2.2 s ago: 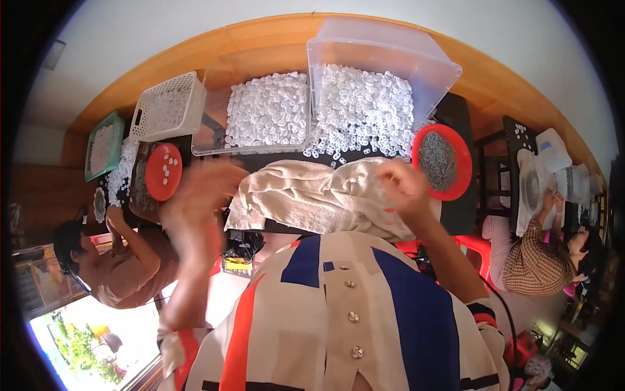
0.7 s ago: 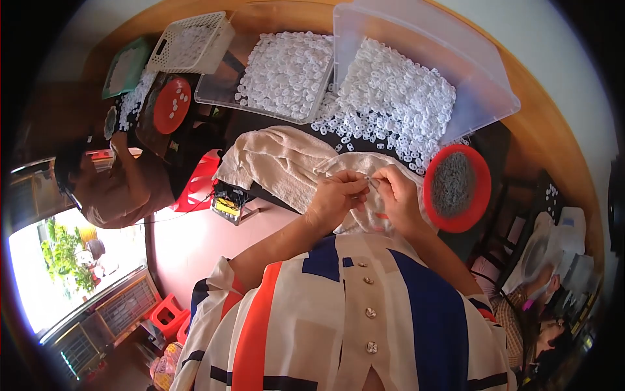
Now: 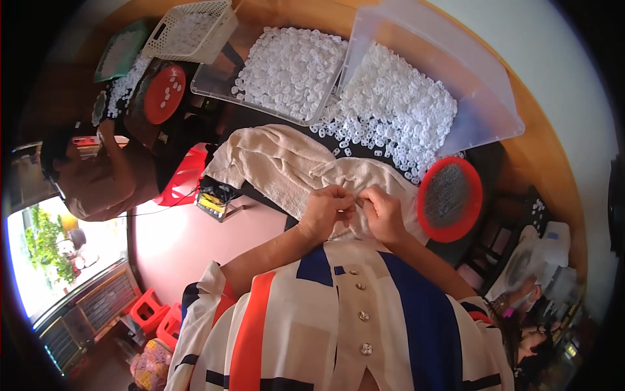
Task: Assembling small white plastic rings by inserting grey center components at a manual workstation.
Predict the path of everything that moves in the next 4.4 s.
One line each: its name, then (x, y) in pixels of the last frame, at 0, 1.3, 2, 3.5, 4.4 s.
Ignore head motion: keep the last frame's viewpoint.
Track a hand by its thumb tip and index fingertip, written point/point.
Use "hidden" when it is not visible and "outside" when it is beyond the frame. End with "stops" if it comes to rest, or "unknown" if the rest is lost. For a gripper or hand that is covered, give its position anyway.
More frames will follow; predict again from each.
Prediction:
white oval plastic ring: hidden (366, 167) hidden (354, 177) (348, 177)
small plastic center insert: (355, 197) (325, 181) (329, 183) (343, 177) (345, 176)
left hand: (352, 196)/(352, 199) (332, 187)/(333, 191) (332, 185)/(334, 188) (340, 180)/(339, 178) (341, 179)/(339, 178)
right hand: (365, 200)/(364, 196) (379, 169)/(376, 165) (380, 168)/(379, 164) (353, 173)/(352, 178) (350, 176)/(350, 179)

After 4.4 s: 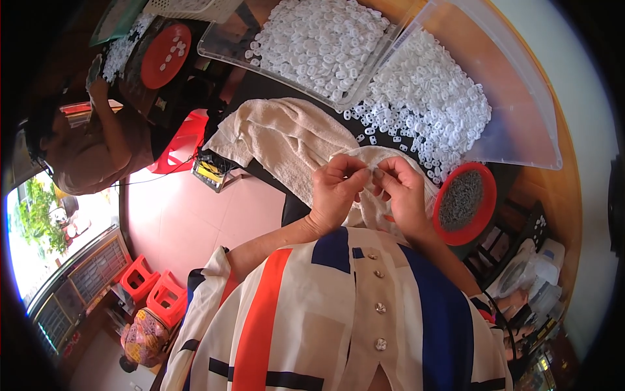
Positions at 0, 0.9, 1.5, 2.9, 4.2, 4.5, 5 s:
white oval plastic ring: (373, 170) (354, 182) (355, 181) (356, 182) (368, 179) (371, 186) (371, 195)
left hand: (365, 172)/(363, 171) (354, 139)/(371, 156) (355, 137)/(376, 163) (364, 139)/(384, 168) (370, 186)/(374, 174) (373, 197)/(376, 180) (375, 203)/(373, 187)
right hand: (377, 171)/(375, 173) (361, 179)/(358, 183) (357, 184)/(356, 188) (359, 180)/(356, 187) (379, 177)/(376, 187) (382, 184)/(378, 193) (381, 193)/(375, 199)

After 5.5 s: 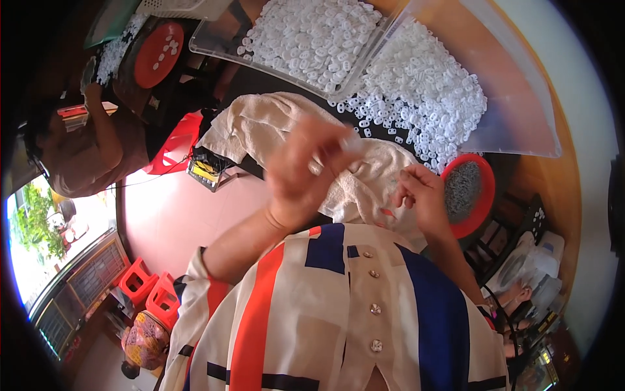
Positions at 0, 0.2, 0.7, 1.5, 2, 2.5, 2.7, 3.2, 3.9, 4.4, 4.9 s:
cream towel: (278, 129) (278, 129) (321, 144) (306, 149) (303, 144) stops
left hand: (355, 151)/(348, 132) (323, 65)/(322, 41) (346, 178)/(346, 172) (346, 135)/(345, 131) (350, 135)/(348, 131) (351, 134)/(350, 131) (355, 129)/(352, 125) (367, 140)/(369, 142) (369, 149)/(368, 150) stops
right hand: (403, 173)/(398, 181) (410, 175)/(408, 181) (380, 152)/(378, 147) (387, 149)/(386, 145) (392, 159)/(391, 154) (389, 156)/(390, 152) (389, 152)/(389, 152) (382, 148)/(381, 150) (384, 152)/(385, 151) (386, 159)/(386, 153) (389, 156)/(384, 150)

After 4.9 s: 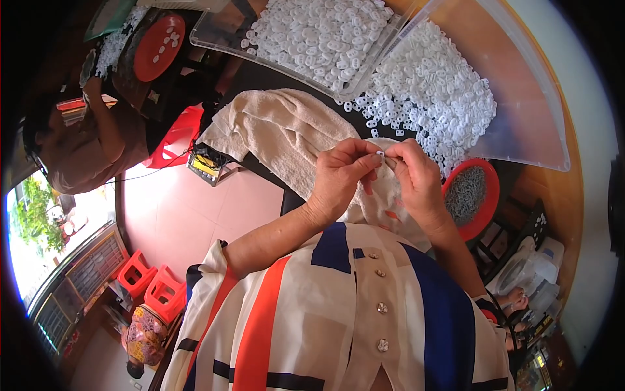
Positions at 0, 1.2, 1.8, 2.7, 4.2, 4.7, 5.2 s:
small plastic center insert: (380, 154) (384, 162) (384, 164) (384, 165) (352, 163) (352, 157) (366, 156)
white oval plastic ring: hidden hidden hidden hidden hidden (370, 128) (374, 151)
left hand: (375, 156)/(378, 153) (381, 161)/(382, 163) (382, 164)/(380, 163) (381, 167)/(380, 167) (349, 161)/(350, 165) (350, 157)/(352, 163) (362, 156)/(363, 160)
right hand: (397, 160)/(393, 154) (400, 167)/(398, 163) (396, 166)/(394, 160) (397, 169)/(397, 167) (378, 147)/(376, 142) (376, 127)/(377, 125) (382, 149)/(379, 149)

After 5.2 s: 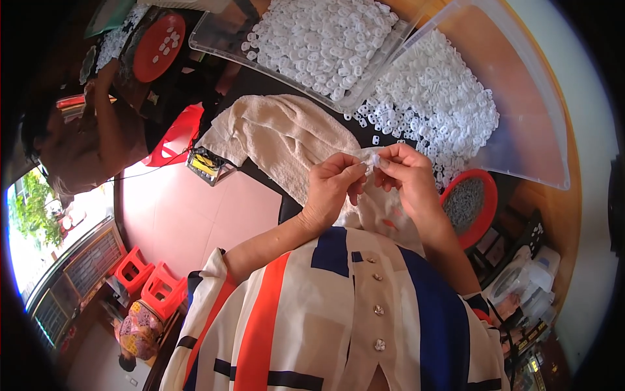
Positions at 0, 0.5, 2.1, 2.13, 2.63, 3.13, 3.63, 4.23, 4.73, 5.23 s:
white oval plastic ring: (373, 160) (375, 163) (357, 182) (357, 181) (355, 182) (352, 181) hidden hidden hidden hidden
small plastic center insert: hidden hidden hidden hidden hidden hidden hidden hidden (379, 183) (376, 163)
left hand: (361, 165)/(362, 170) (364, 168)/(363, 172) (356, 131)/(379, 153) (354, 131)/(379, 153) (351, 134)/(382, 151) (349, 133)/(377, 145) (337, 159)/(344, 166) (373, 141)/(374, 134) (376, 184)/(378, 178) (371, 167)/(376, 162)
right hand: (381, 159)/(378, 159) (382, 164)/(380, 163) (367, 178)/(363, 184) (365, 178)/(361, 184) (359, 184)/(355, 187) (355, 182)/(354, 188) (402, 91)/(395, 78) (409, 206)/(408, 203) (401, 197)/(399, 191) (407, 185)/(408, 184)

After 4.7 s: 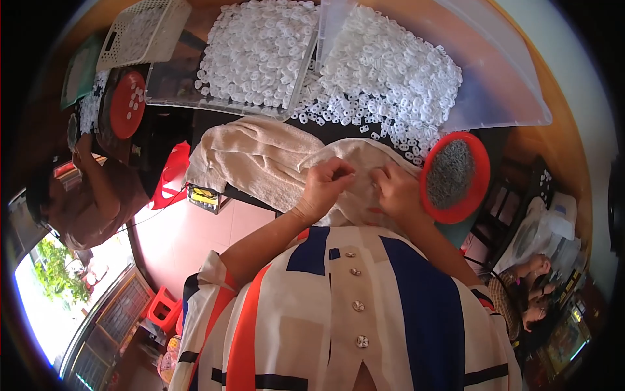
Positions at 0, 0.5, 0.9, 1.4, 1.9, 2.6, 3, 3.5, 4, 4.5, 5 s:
small plastic center insert: (353, 174) (346, 156) (344, 156) (351, 168) (357, 173) (362, 191) (357, 191) (354, 183) (365, 169) stops
small grey spring: hidden (382, 169) (377, 169) (376, 169) (378, 169) (366, 189) hidden hidden hidden hidden hidden
left hand: (351, 175)/(352, 169) (343, 161)/(346, 155) (339, 156)/(344, 154) (344, 167)/(349, 166) (349, 172)/(350, 169) (357, 191)/(357, 194) (352, 188)/(354, 191) (350, 181)/(350, 184) (362, 175)/(362, 167) (360, 177)/(359, 176) (363, 174)/(362, 167)
right hand: (383, 182)/(378, 176) (385, 169)/(385, 167) (380, 170)/(375, 163) (380, 171)/(372, 161) (383, 171)/(378, 156) (369, 191)/(362, 187) (376, 164)/(367, 158) (377, 163)/(368, 158) (378, 168)/(376, 165) (369, 173)/(367, 176) (374, 167)/(371, 173)

